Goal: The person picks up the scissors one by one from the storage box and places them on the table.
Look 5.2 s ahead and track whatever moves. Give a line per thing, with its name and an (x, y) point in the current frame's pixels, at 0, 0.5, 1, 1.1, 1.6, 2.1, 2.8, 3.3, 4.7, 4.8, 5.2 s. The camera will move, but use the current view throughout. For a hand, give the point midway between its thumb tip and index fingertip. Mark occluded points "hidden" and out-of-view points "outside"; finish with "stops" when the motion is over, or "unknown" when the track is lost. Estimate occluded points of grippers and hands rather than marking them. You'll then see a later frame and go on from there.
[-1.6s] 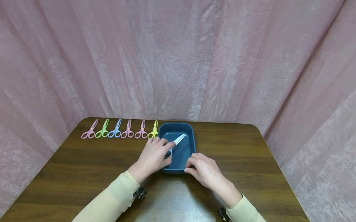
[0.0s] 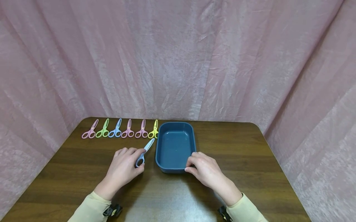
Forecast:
light blue scissors: (144, 151) (139, 157) (138, 159) (138, 160) (138, 161) (141, 162) (144, 162) (153, 161) (167, 139) (167, 138) (168, 133)
dark teal storage box: (175, 147) (175, 147) (176, 147) (176, 147) (180, 148) (187, 147) (190, 148) stops
left hand: (142, 156) (137, 162) (136, 164) (137, 165) (139, 169) (141, 170) (143, 177) (153, 177) (169, 151) (169, 149) (171, 144)
right hand: (185, 170) (185, 170) (185, 170) (185, 170) (190, 172) (197, 170) (200, 171) stops

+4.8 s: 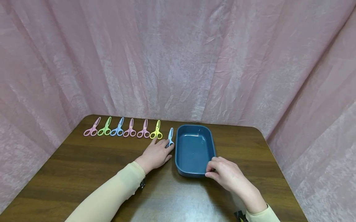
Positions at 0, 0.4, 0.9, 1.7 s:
light blue scissors: (170, 139) (170, 134) (171, 130) hidden
left hand: (171, 150) (173, 145) (173, 142) unknown

